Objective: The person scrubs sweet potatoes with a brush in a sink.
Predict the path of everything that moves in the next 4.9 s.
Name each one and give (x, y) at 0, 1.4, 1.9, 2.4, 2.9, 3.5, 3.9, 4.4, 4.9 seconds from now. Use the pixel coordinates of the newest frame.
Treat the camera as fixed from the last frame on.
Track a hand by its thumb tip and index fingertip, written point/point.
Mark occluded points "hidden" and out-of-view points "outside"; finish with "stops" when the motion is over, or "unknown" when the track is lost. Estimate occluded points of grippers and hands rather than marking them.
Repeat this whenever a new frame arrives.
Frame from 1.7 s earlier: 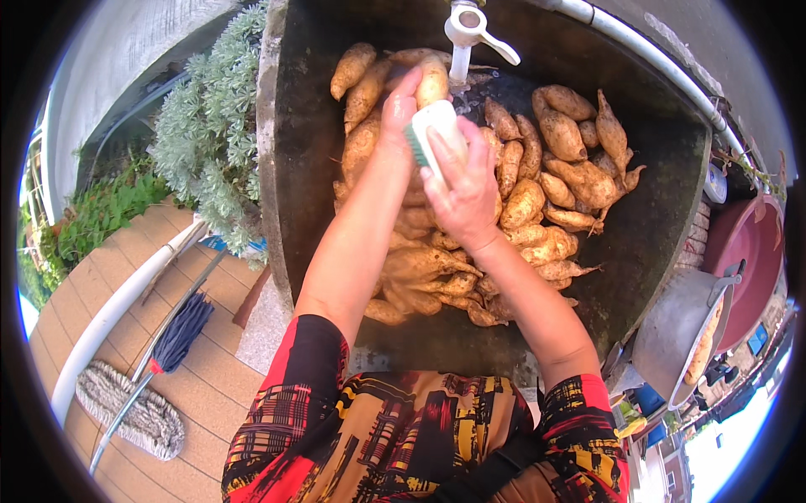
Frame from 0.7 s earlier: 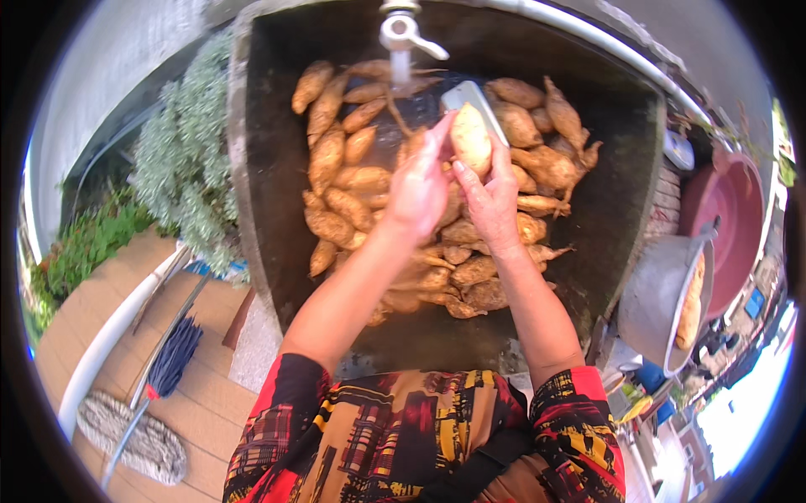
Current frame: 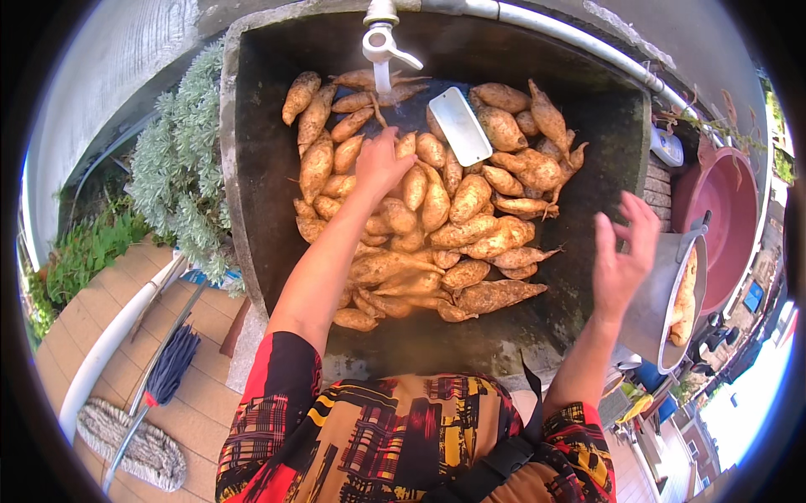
white scrub brush with green bristles: (460, 126) (375, 153) (387, 153) (384, 166) (385, 178) (405, 155) (407, 177) (406, 130) (406, 130)
small slender sweet potato: (403, 148) (378, 106) (385, 108) (383, 115) (382, 123) (377, 129) (388, 121) (445, 118) (709, 310)
left hand: (410, 156)/(392, 136) (365, 93)/(382, 89) (370, 94)/(389, 95) (361, 87)/(384, 91) (372, 107)/(392, 107) (368, 103)/(384, 104) (366, 90)/(390, 93) (418, 129)/(432, 110) (334, 173)/(325, 151)
right hand: (605, 217)/(629, 194) (370, 162)/(398, 127) (375, 155)/(405, 120) (378, 171)/(397, 139) (380, 175)/(399, 140) (404, 136)/(408, 118) (397, 175)/(412, 140) (437, 120)/(435, 121) (703, 302)/(717, 297)

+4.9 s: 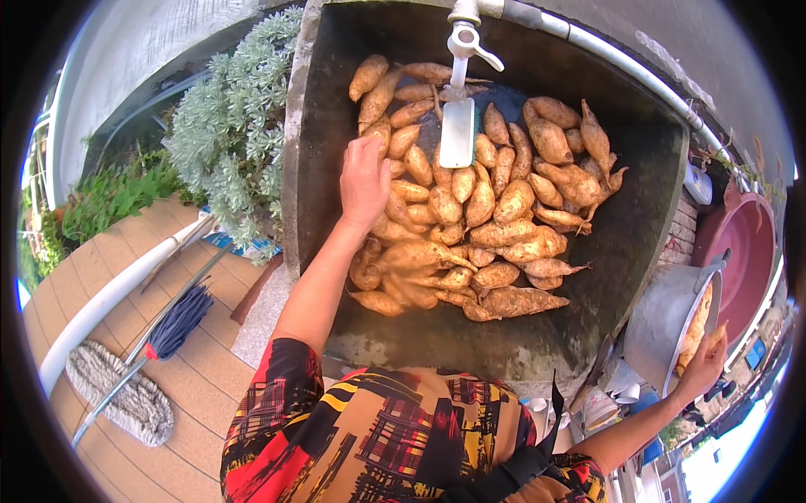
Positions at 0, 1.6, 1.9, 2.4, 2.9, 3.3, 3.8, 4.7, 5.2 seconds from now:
white scrub brush with green bristles: (457, 133) (416, 163) (482, 82) (477, 99) (444, 130) (476, 105) (468, 110) (483, 104) (439, 123)
plump tapered sweet potato: (368, 75) (427, 116) (444, 137) (436, 134) (424, 136) (435, 135) (440, 132) (445, 113) (436, 101)
left hand: (383, 158)/(378, 135) (407, 109)/(424, 98) (433, 120)/(438, 104) (420, 103)/(442, 104) (417, 101)/(445, 103) (434, 114)/(440, 100) (435, 107)/(446, 98) (424, 85)/(457, 91) (430, 91)/(444, 80)
right hand: (709, 334)/(723, 331) (420, 183)/(419, 142) (459, 114)/(465, 81) (452, 128)/(461, 97) (442, 157)/(446, 119) (463, 130)/(468, 99) (460, 125)/(463, 93) (459, 127)/(472, 95) (433, 139)/(441, 105)

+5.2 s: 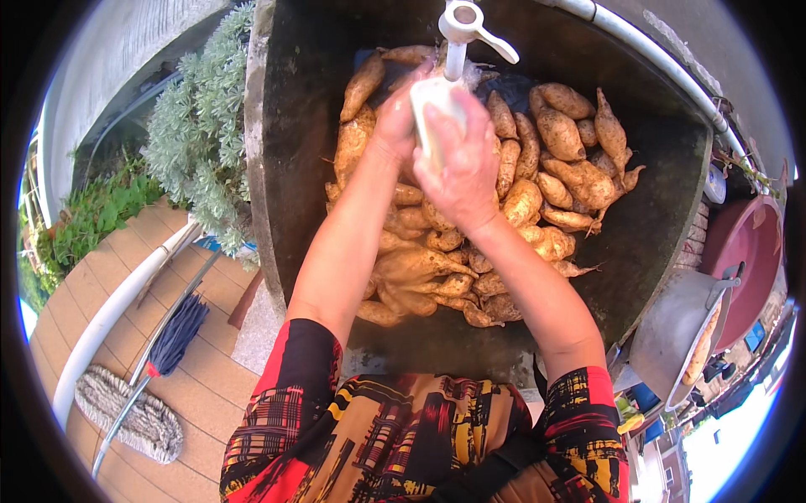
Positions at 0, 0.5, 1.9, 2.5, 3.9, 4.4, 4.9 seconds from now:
white scrub brush with green bristles: (436, 116) (440, 129) (466, 115) (466, 115) (466, 115) (466, 115) (485, 101)
plump tapered sweet potato: (431, 91) (434, 95) (439, 106) (434, 107) (440, 100) (431, 98) (423, 96)
white faucet lever handle: (495, 43) (495, 43) (499, 26) (495, 28) (487, 40) (494, 47) (494, 47)
left hand: (424, 77)/(440, 62) (416, 93)/(428, 75) (424, 74)/(457, 84) (418, 75)/(455, 83) (422, 70)/(459, 74) (412, 77)/(447, 73) (403, 80)/(421, 63)
right hand: (429, 137)/(437, 96) (439, 151)/(444, 110) (494, 34)/(482, 18) (511, 28)/outside (480, 37)/(481, 10) (492, 97)/(513, 72) (464, 113)/(500, 75)

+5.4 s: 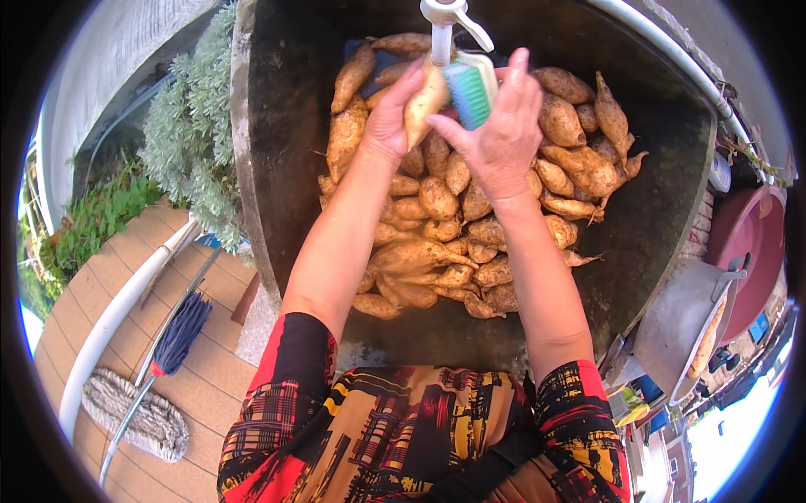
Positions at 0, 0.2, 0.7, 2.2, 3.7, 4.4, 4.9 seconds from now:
white scrub brush with green bristles: (471, 91) (444, 113) (449, 78) (479, 87) (508, 138) (524, 122) (511, 122)
plump tapered sweet potato: (426, 101) (424, 93) (424, 113) (441, 100) (740, 359) hidden hidden
large dirt-speckled sweet potato: (346, 137) (346, 137) (346, 137) (346, 137) (346, 137) (352, 119) (352, 139)
left hand: (417, 69)/(438, 54) (408, 66)/(428, 50) (420, 70)/(440, 66) (434, 60)/(439, 49) (352, 187)/(349, 174) (357, 113)/(342, 90) (358, 137)/(333, 109)
right hand: (430, 118)/(515, 53) (412, 138)/(443, 80) (435, 98)/(437, 53) (447, 85)/(484, 49) (733, 362)/(755, 364) (466, 154)/(505, 119) (492, 147)/(508, 123)

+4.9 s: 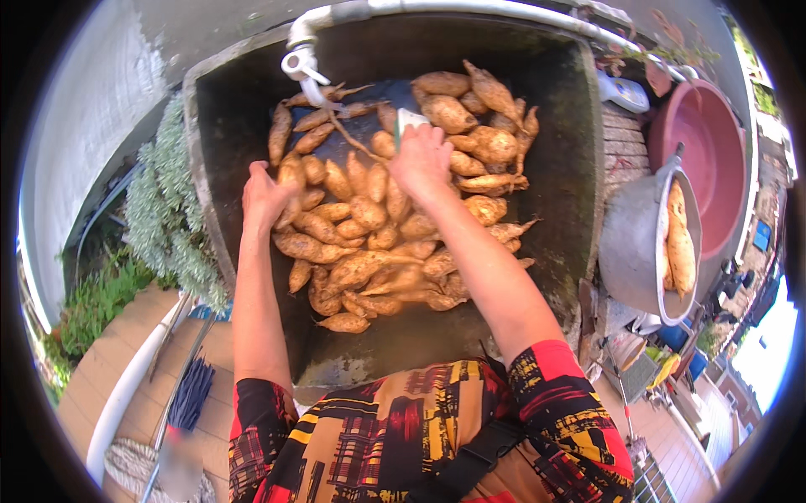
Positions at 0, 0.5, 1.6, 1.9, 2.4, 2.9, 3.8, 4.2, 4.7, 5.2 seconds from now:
white scrub brush with green bristles: (411, 131) (367, 129) (339, 127) (335, 140) (342, 141) (345, 125) (352, 99) (343, 133) (342, 127) (342, 110)
large dirt-speckled sweet potato: (290, 185) (337, 130) (332, 143) (326, 137) (326, 136) (333, 153) (347, 142) (336, 161) (331, 149) (335, 144)
left hand: (293, 182)/(270, 165) (309, 120)/(335, 108) (322, 113)/(334, 100) (311, 113)/(325, 99) (313, 115)/(324, 105) (325, 116)/(340, 112) (334, 115)/(335, 102) (327, 122)/(337, 110) (323, 113)/(330, 99) (318, 109)/(336, 104)
right hand: (401, 157)/(409, 133) (375, 160)/(363, 117) (348, 155)/(336, 123) (344, 167)/(329, 133) (349, 165)/(337, 127) (353, 149)/(341, 116) (351, 125)/(347, 96) (349, 155)/(340, 123) (350, 150)/(337, 121) (352, 135)/(338, 109)

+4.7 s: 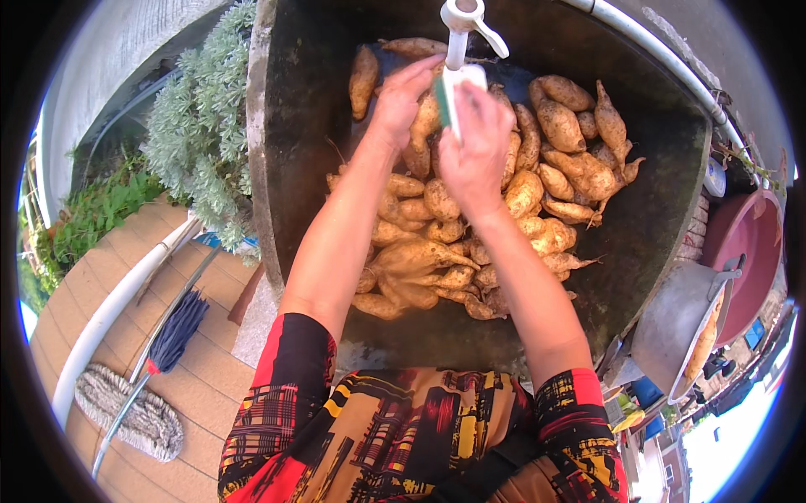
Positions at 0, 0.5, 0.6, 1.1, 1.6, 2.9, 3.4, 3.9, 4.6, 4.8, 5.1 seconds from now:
white scrub brush with green bristles: (458, 99) (464, 79) (475, 67) (450, 84) (466, 133) (446, 113) (487, 76) (479, 82) (486, 75) (445, 88) (439, 94)
large dirt-speckled sweet potato: (427, 116) (432, 111) (439, 101) (428, 112) (433, 87) (425, 93) (438, 98) (432, 103) (430, 90) (426, 100) hidden
left hand: (432, 71)/(442, 58) (425, 64)/(447, 66) (427, 62)/(443, 56) (435, 71)/(447, 62) (406, 61)/(422, 50) (431, 103)/(426, 71) (439, 122)/(432, 81) (440, 122)/(427, 81) (437, 110)/(427, 69) (430, 113)/(428, 85) (435, 118)/(431, 93)
right hand: (457, 129)/(456, 90) (465, 113)/(460, 77) (472, 99)/(465, 65) (454, 115)/(452, 78) (459, 127)/(472, 105) (437, 147)/(444, 114) (474, 107)/(476, 80) (473, 108)/(474, 79) (477, 94)/(478, 73) (460, 105)/(454, 84) (452, 114)/(444, 91)

